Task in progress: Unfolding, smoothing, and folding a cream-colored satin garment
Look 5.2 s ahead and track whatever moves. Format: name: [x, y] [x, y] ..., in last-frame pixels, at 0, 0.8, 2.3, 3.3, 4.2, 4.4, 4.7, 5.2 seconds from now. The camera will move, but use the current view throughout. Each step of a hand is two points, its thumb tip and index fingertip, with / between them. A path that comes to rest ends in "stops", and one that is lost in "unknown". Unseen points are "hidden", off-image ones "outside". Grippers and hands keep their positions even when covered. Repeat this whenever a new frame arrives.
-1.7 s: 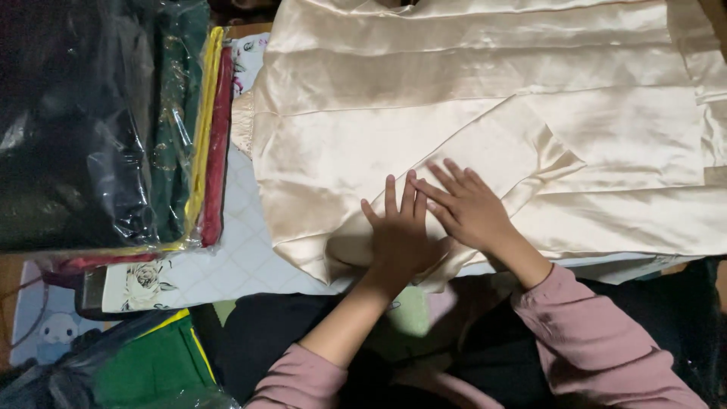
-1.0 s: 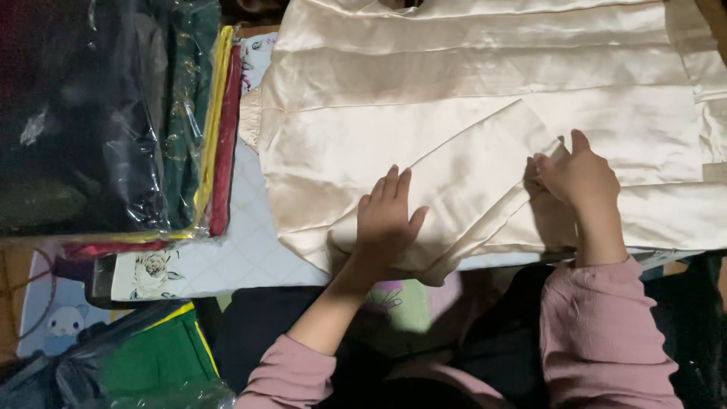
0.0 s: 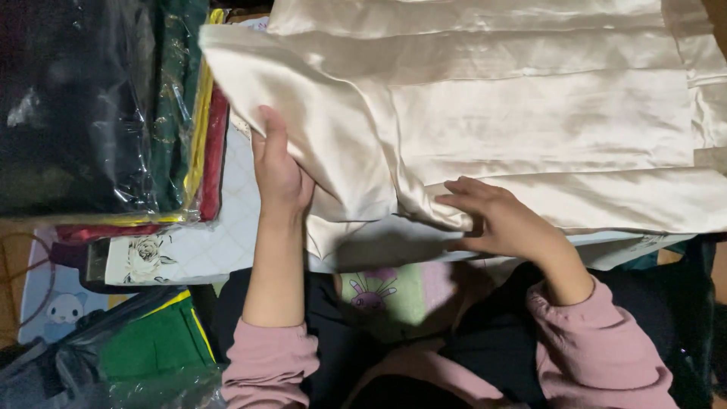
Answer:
cream satin garment: [477, 119] [483, 82] [472, 105] [484, 106] [490, 108] [483, 111] [492, 120] [492, 111]
left hand: [262, 114]/[273, 89] [360, 161]/[293, 122] [310, 162]/[314, 115] [464, 211]/[480, 184] [527, 204]/[546, 171] [512, 196]/[547, 179] [506, 213]/[558, 189] [545, 193]/[553, 169]
right hand: [455, 246]/[441, 200] [504, 138]/[505, 124] [493, 181]/[490, 151] [479, 165]/[480, 135] [550, 164]/[545, 141] [560, 167]/[554, 149] [628, 151]/[634, 127] [559, 167]/[566, 138]

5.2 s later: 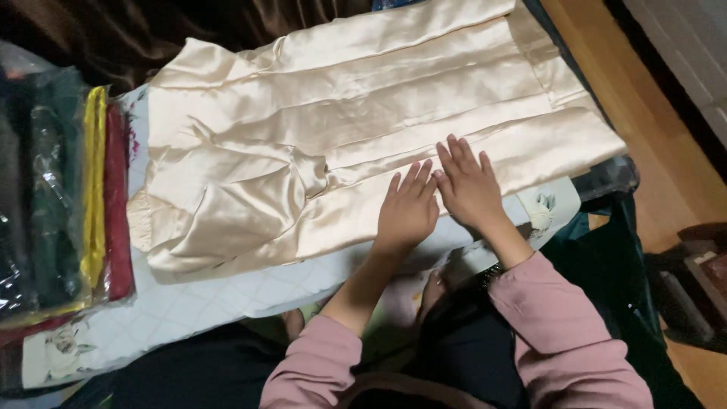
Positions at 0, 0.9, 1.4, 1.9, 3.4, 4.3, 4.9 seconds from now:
cream satin garment: [369, 134] [331, 148] [312, 145] [296, 155] [304, 146] [295, 156] [344, 134]
left hand: [432, 199]/[436, 175] [274, 215]/[267, 196] [221, 239]/[198, 234] [207, 225]/[171, 225] [192, 234]/[154, 223] [208, 238]/[178, 218] [308, 239]/[300, 205]
right hand: [437, 174]/[440, 146] [309, 189]/[308, 157] [281, 185]/[287, 194] [326, 127]/[309, 151] [305, 231]/[319, 192] [280, 263]/[255, 247] [372, 189]/[371, 161]

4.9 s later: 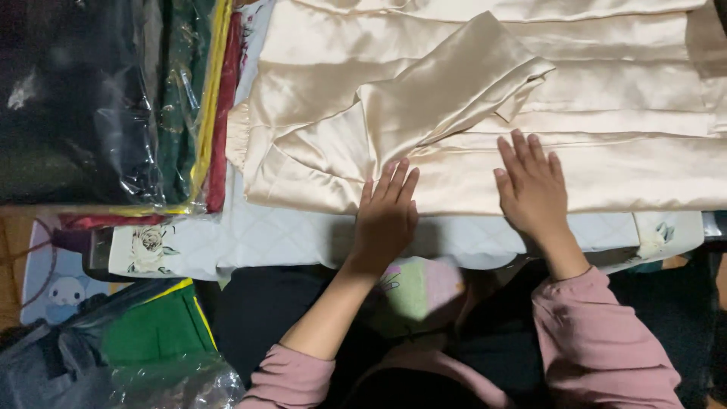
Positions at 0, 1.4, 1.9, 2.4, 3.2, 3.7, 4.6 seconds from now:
cream satin garment: [488, 105] [499, 114] [513, 109] [484, 96] [479, 93] [494, 94] [505, 96]
left hand: [413, 204]/[417, 168] [540, 188]/[549, 153] [523, 197]/[533, 178] [383, 158]/[392, 149] [357, 122]/[348, 120] [435, 181]/[445, 138] [455, 176]/[465, 141]
right hand: [496, 171]/[500, 141] [567, 170]/[571, 137] [637, 149]/[662, 140] [501, 98]/[491, 107] [585, 90]/[597, 77] [579, 165]/[594, 161] [467, 131]/[471, 91]

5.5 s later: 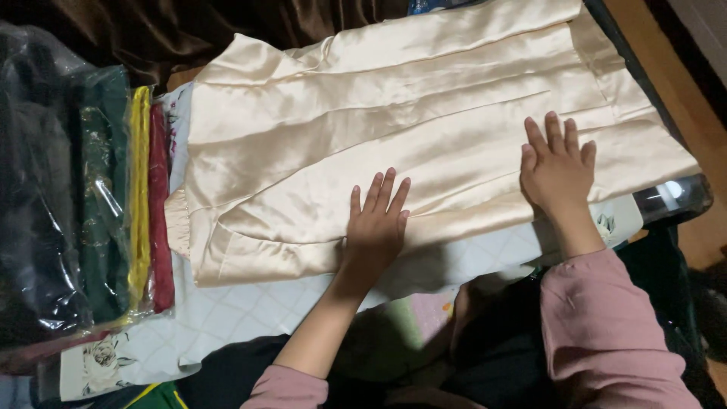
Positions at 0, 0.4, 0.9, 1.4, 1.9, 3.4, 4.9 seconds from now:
cream satin garment: [426, 139] [419, 137] [420, 136] [402, 140] stops
left hand: [408, 210]/[409, 178] [404, 201]/[407, 186] [380, 213]/[352, 179] [354, 207]/[341, 179] [284, 217]/[269, 188] [323, 185]/[299, 165] [343, 229]/[351, 227]
right hand: [524, 147]/[531, 121] [435, 165]/[433, 123] [466, 135]/[488, 110] [338, 200]/[336, 174] [399, 159]/[406, 133] [425, 185]/[439, 203] [373, 216]/[355, 211]

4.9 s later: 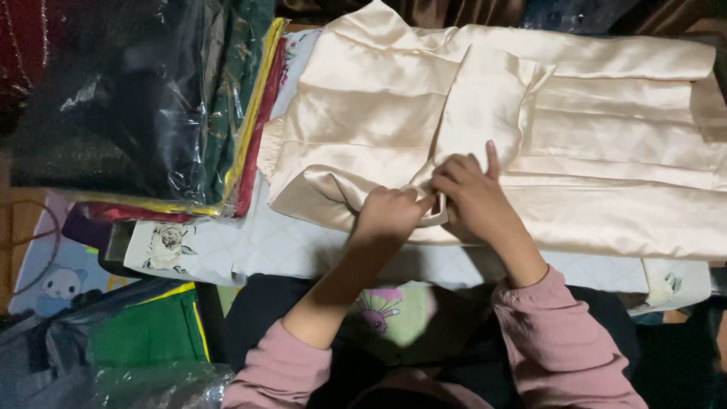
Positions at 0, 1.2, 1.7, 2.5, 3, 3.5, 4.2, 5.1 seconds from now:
cream satin garment: [505, 139] [511, 137] [521, 139] [530, 141] [518, 135] [498, 131] [510, 134] [499, 144]
left hand: [417, 203]/[424, 204] [410, 232]/[408, 217] [417, 192]/[401, 183] [426, 192]/[426, 190] [371, 191]/[381, 189] [364, 189]/[362, 195] [442, 209]/[438, 168] [508, 153]/[503, 135]
right hand: [448, 201]/[434, 190] [602, 190]/[625, 205] [636, 172]/[610, 155] [647, 219]/[664, 214] [491, 159]/[490, 151] [453, 121]/[458, 132] [462, 183]/[461, 149] [617, 157]/[622, 175]

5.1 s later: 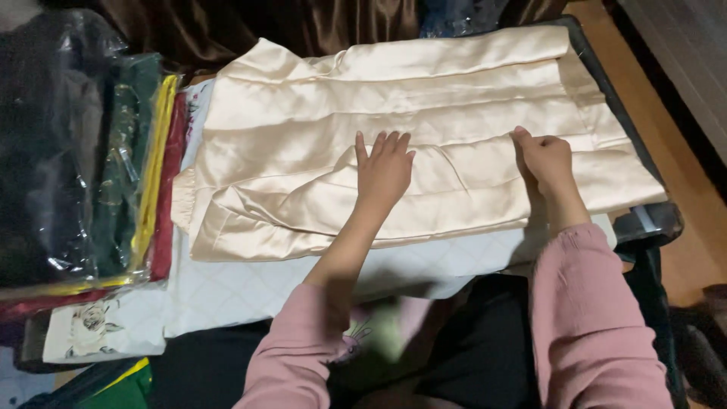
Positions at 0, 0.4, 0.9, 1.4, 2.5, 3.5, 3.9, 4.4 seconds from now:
cream satin garment: [409, 145] [417, 144] [412, 145] [412, 150] [407, 152] [413, 157] [401, 152] [367, 153]
left hand: [414, 154]/[407, 138] [410, 144]/[399, 151] [445, 187]/[443, 159] [438, 194]/[420, 160] [428, 197]/[423, 180] [306, 227]/[271, 209] [257, 213]/[258, 204] [290, 229]/[267, 191]
right hand: [514, 132]/[525, 146] [543, 130]/[548, 142] [444, 199]/[445, 165] [434, 210]/[435, 177] [463, 188]/[463, 162] [368, 255]/[353, 228] [363, 254]/[346, 226] [311, 256]/[280, 224]

